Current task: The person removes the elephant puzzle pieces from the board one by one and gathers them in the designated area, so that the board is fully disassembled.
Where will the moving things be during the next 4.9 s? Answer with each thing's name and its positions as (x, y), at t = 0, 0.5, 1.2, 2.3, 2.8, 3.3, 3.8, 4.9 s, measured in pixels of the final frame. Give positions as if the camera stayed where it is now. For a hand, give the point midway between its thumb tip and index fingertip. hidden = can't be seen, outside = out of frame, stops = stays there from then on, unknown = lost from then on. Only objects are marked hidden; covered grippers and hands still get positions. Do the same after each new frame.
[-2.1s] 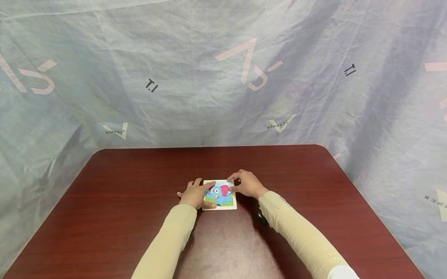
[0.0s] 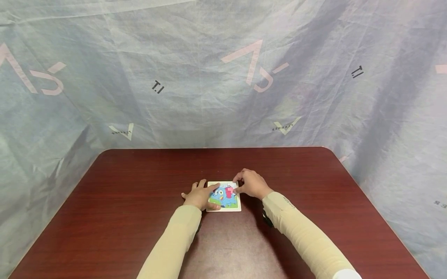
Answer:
pink and white corner puzzle piece: (232, 188) (232, 187) (233, 187) (241, 185) (246, 186) (249, 187) stops
right hand: (236, 188) (236, 188) (237, 188) (245, 185) (251, 186) (253, 187) stops

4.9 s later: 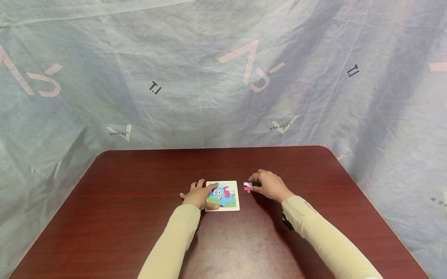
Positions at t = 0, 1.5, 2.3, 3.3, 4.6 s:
right hand: (253, 185) (238, 192) stops

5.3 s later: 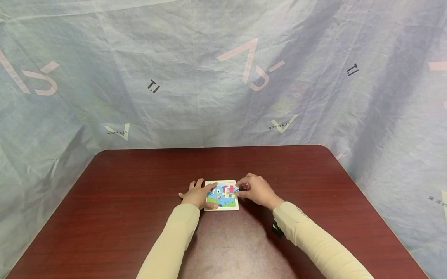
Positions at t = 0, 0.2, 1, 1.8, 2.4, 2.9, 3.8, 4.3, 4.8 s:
pink and blue edge puzzle piece: (233, 189) (236, 188) (246, 186) (255, 185) (259, 185) stops
right hand: (238, 191) (241, 190) (252, 188) (260, 186) (264, 186) (266, 186) (263, 188) (256, 190) (251, 193)

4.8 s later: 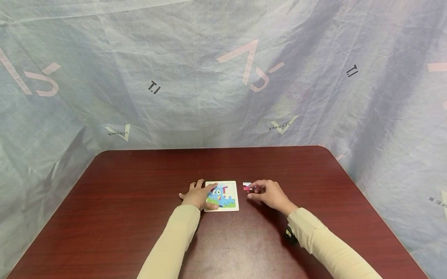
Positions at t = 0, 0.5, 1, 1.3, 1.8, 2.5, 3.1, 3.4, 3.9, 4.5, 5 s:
right hand: (251, 193) (245, 195) (238, 197) (235, 199) (234, 201) (234, 201) (235, 200) (235, 200) (235, 201) (235, 200) (237, 198)

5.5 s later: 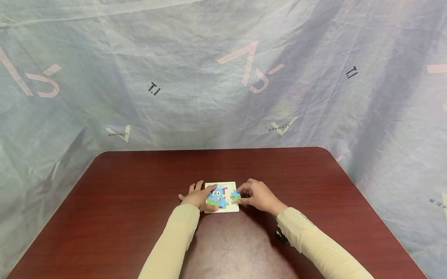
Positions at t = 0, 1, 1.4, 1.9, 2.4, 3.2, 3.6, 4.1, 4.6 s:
blue and green corner puzzle piece: (235, 197) (250, 192) (256, 190) (263, 189) (269, 188) (274, 187) (274, 188) (272, 187) hidden
right hand: (240, 198) (255, 194) (259, 193) (267, 190) (273, 189) (278, 189) (278, 189) (270, 189) (259, 192)

